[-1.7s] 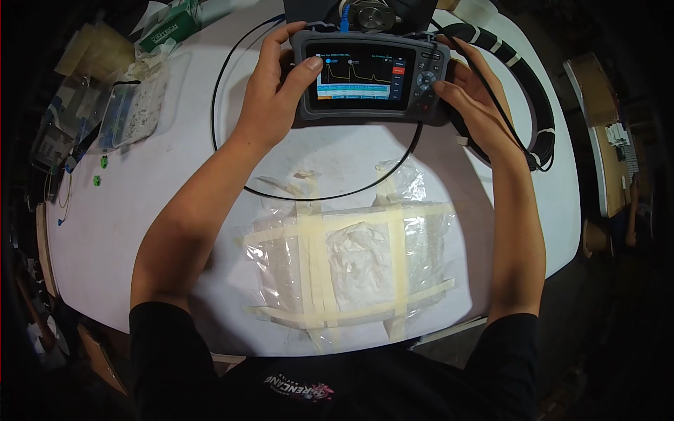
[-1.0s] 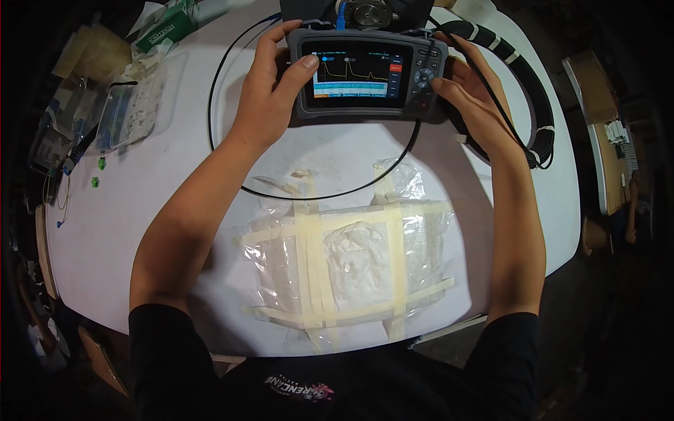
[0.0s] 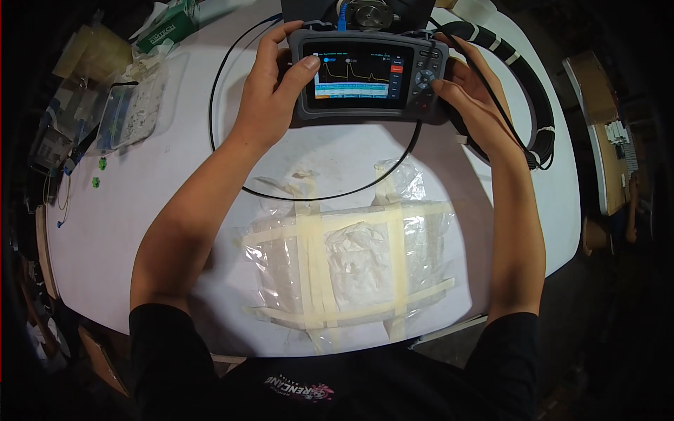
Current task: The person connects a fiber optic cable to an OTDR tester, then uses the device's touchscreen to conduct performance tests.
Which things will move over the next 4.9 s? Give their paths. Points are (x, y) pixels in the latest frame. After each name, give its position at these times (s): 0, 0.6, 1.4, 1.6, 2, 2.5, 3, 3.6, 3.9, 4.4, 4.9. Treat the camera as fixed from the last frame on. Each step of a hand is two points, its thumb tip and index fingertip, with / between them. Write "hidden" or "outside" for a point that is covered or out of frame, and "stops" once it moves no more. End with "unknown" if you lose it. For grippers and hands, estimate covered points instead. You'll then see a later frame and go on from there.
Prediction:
left hand: (315, 60)/(300, 29) (325, 55)/(301, 29) (340, 101)/(295, 22) (339, 100)/(293, 22) (325, 93)/(293, 24) (333, 88)/(296, 22) (329, 67)/(296, 23) (326, 73)/(298, 24) (322, 81)/(297, 24) (317, 100)/(295, 23) (318, 100)/(295, 22)
right hand: (434, 84)/(439, 41) (436, 89)/(440, 41) (414, 102)/(453, 54) (427, 106)/(452, 78) (388, 149)/(385, 121) (375, 148)/(368, 90) (375, 147)/(370, 87) (371, 154)/(360, 104) (379, 152)/(372, 114) (386, 149)/(386, 128) (385, 148)/(388, 128)

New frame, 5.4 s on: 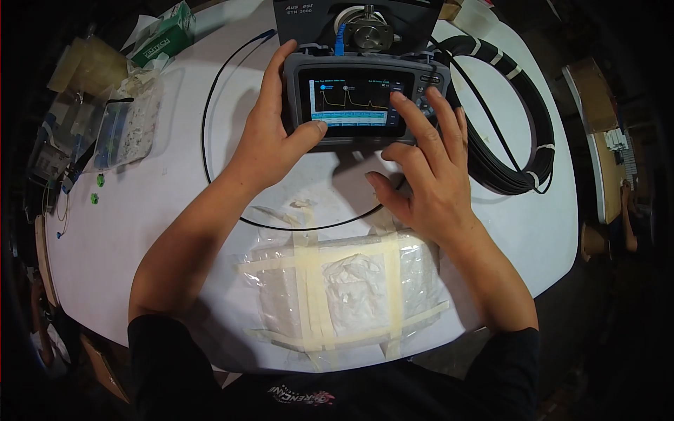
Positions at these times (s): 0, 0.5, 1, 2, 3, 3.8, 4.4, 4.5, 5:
left hand: (320, 127)/(291, 44) (326, 123)/(292, 45) (335, 117)/(295, 45) (335, 98)/(297, 48) (330, 102)/(296, 46) stops
right hand: (380, 174)/(395, 158) (379, 176)/(391, 162) (371, 179)/(379, 161) (368, 179)/(378, 160) unknown

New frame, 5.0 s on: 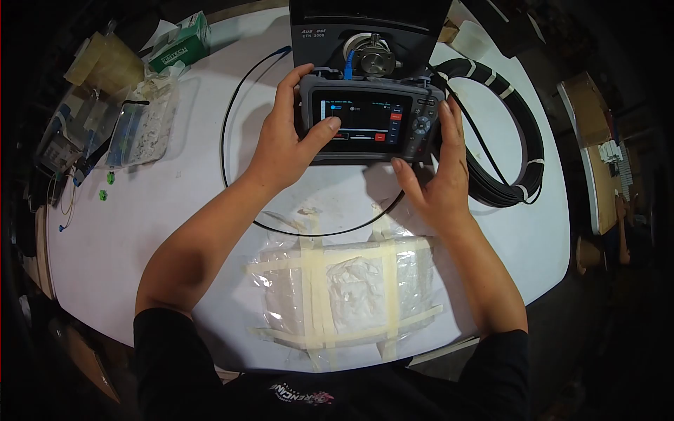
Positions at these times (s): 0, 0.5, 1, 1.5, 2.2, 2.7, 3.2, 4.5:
right hand: (399, 161)/(444, 103) (416, 162)/(458, 108) (417, 161)/(457, 109) (415, 159)/(455, 107) (410, 159)/(451, 107) (408, 160)/(449, 108) (410, 156)/(451, 105) (403, 158)/(447, 103)

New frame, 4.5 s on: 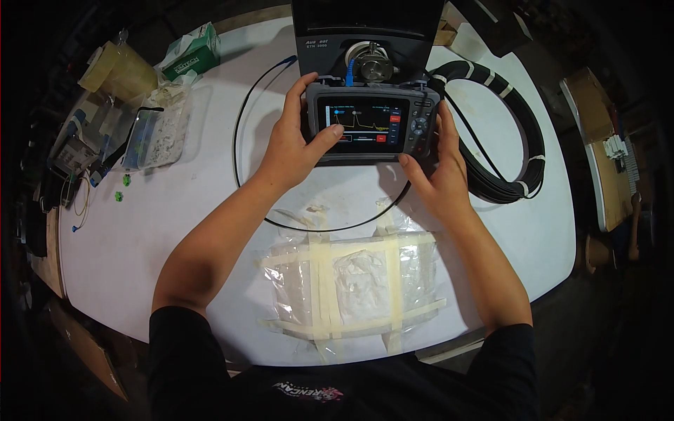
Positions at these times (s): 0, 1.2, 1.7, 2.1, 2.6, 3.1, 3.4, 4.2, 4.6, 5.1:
left hand: (340, 129)/(313, 77) (339, 129)/(312, 77) (340, 130)/(313, 77) (340, 130)/(313, 76) (340, 130)/(314, 76) (341, 128)/(314, 75) (339, 128)/(313, 76) (330, 112)/(313, 78) (334, 106)/(315, 80) (353, 111)/(318, 80)

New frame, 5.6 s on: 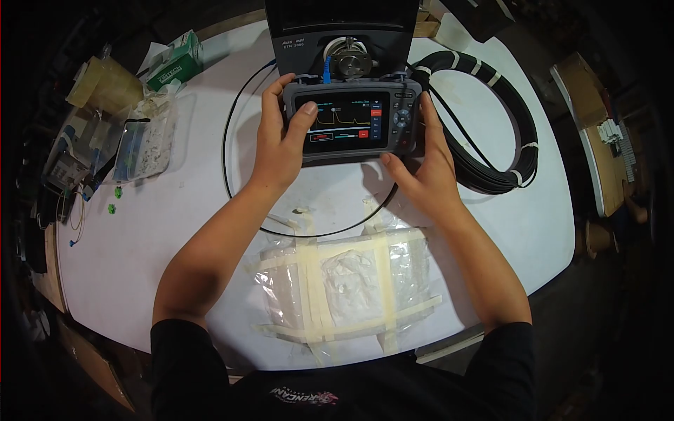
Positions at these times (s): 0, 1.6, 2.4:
right hand: (388, 156)/(429, 94) (374, 180)/(368, 164) (384, 172)/(379, 157)

